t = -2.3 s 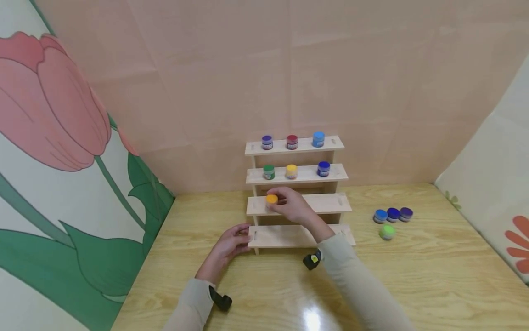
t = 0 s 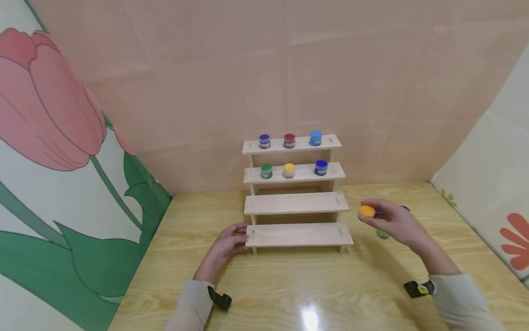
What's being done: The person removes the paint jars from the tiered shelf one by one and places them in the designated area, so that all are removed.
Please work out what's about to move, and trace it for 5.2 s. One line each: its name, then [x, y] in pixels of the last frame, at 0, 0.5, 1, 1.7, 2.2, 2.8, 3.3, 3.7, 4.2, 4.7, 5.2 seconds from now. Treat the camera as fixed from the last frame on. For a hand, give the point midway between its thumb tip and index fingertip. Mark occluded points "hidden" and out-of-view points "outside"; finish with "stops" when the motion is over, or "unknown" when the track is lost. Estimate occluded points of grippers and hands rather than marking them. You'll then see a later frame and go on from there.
orange paint jar: [366, 213] [382, 218] [395, 222] [404, 225] [404, 228] stops
right hand: [372, 212] [389, 216] [402, 219] [411, 223] [410, 226] [409, 227] [410, 210] [392, 192] [368, 177] [351, 169] [339, 165]

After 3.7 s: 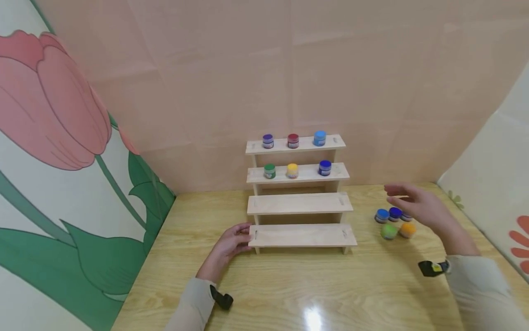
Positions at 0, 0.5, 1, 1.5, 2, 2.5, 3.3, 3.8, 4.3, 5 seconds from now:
dark blue paint jar: [325, 167] [325, 167] [325, 167] [325, 167] [325, 167] [325, 168] [340, 170] [363, 179] [390, 193] [414, 211]
right hand: [398, 193] [372, 177] [355, 169] [343, 165] [335, 165] [333, 166] [348, 170] [371, 179] [399, 193] [424, 209]

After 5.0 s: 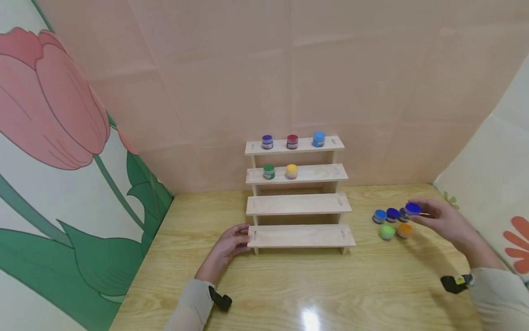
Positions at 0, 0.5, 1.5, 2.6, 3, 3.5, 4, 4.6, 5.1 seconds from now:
dark blue paint jar: [412, 211] [419, 220] [420, 226] stops
right hand: [421, 209] [428, 218] [427, 227] [418, 201] [395, 186] [369, 176] [345, 171] [325, 169] [313, 167]

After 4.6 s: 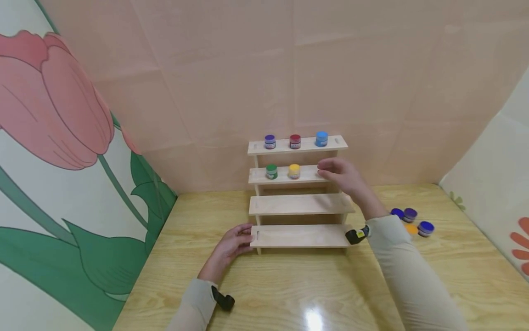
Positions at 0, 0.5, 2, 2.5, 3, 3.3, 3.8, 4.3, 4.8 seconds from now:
yellow paint jar: [294, 171] [294, 171] [300, 170] [320, 175] [339, 186] [350, 196] [379, 209] [399, 228] [406, 243]
right hand: [328, 169] [316, 167] [307, 169] [326, 174] [345, 185] [357, 193] [385, 207] [407, 226] [412, 240]

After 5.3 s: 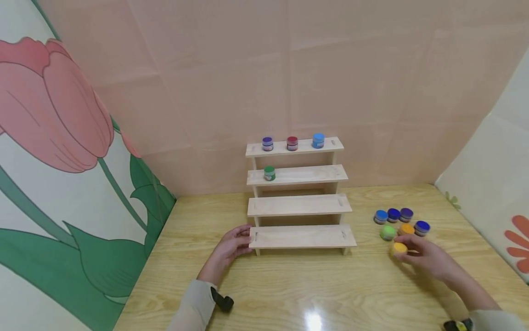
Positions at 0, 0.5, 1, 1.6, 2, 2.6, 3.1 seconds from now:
right hand: [406, 249] [404, 250] [400, 233] [350, 196] [330, 184] [306, 173] [292, 171]

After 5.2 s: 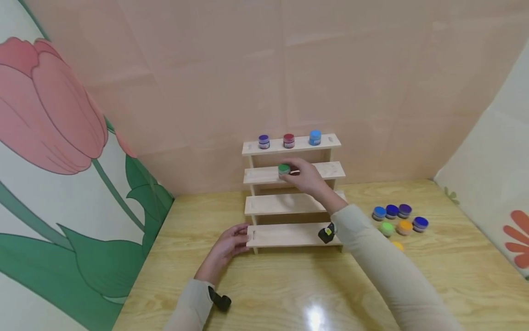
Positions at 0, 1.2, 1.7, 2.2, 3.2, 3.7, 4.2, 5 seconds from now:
dark green paint jar: hidden [329, 179] [352, 188] [368, 201] [400, 222] [410, 228] [416, 237] [417, 244]

